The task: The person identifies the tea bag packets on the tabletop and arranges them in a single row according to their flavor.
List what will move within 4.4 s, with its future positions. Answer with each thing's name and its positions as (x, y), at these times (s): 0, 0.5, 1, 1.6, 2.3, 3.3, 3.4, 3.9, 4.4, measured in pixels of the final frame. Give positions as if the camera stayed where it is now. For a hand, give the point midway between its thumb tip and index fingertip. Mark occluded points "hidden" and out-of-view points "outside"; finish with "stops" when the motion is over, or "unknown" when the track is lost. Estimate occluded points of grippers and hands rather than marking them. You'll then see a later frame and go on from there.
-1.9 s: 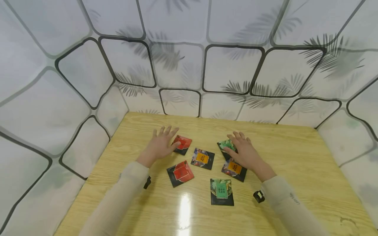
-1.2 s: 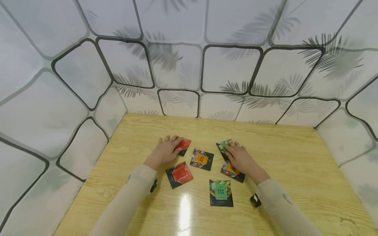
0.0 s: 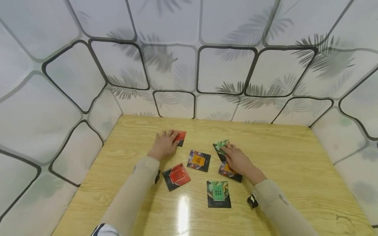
red tea bag packet: (177, 138) (175, 133) stops
right hand: (223, 151) (223, 151) (223, 151) (218, 151) (188, 165) (179, 173) stops

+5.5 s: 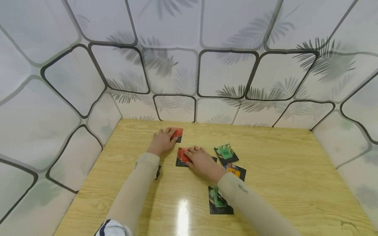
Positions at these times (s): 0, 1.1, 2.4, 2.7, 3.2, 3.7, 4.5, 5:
red tea bag packet: (185, 157) (190, 145) (190, 137) stops
right hand: (184, 157) (189, 144) (190, 136) (190, 135) (190, 135) (199, 134) (222, 148) (228, 153)

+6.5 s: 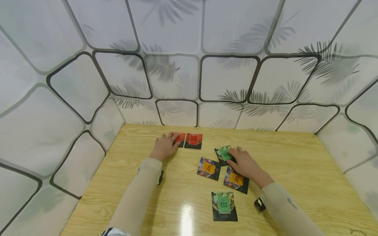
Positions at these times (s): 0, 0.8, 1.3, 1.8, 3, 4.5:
green tea bag packet: (225, 155) (224, 154) (221, 151) (216, 148) (214, 145) (214, 144)
right hand: (227, 156) (223, 153) (220, 150) (215, 147) (213, 144) (220, 176)

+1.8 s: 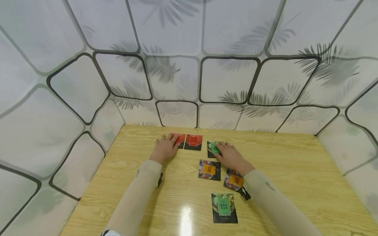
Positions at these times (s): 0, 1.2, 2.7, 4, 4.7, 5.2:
green tea bag packet: (224, 208) (224, 208) (224, 208) (230, 209) (252, 214) (267, 208)
right hand: (215, 149) (213, 145) (220, 178) (225, 209) (246, 213) (260, 209)

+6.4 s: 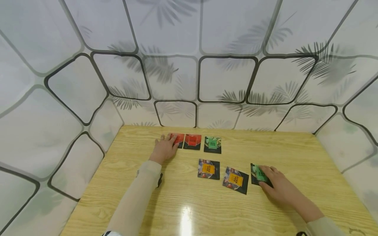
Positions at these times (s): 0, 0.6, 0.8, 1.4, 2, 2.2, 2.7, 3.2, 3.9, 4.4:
green tea bag packet: (262, 175) (253, 165) (250, 162) (244, 156) (239, 152) (237, 151) (234, 148) stops
right hand: (257, 174) (250, 164) (248, 162) (242, 155) (237, 151) (235, 149) (232, 147) stops

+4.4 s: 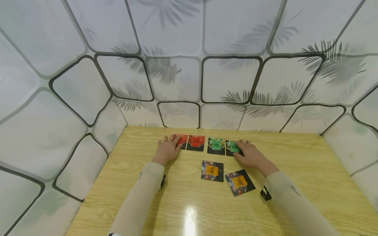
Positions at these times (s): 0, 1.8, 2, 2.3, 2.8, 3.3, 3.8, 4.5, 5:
orange and purple tea bag packet: (240, 182) (242, 181) (239, 181) (239, 181) (244, 177) (251, 173) (256, 169) (258, 163) (258, 160)
right hand: (234, 147) (240, 179) (242, 179) (240, 179) (243, 177) (251, 173) (256, 169) (257, 163) (257, 161)

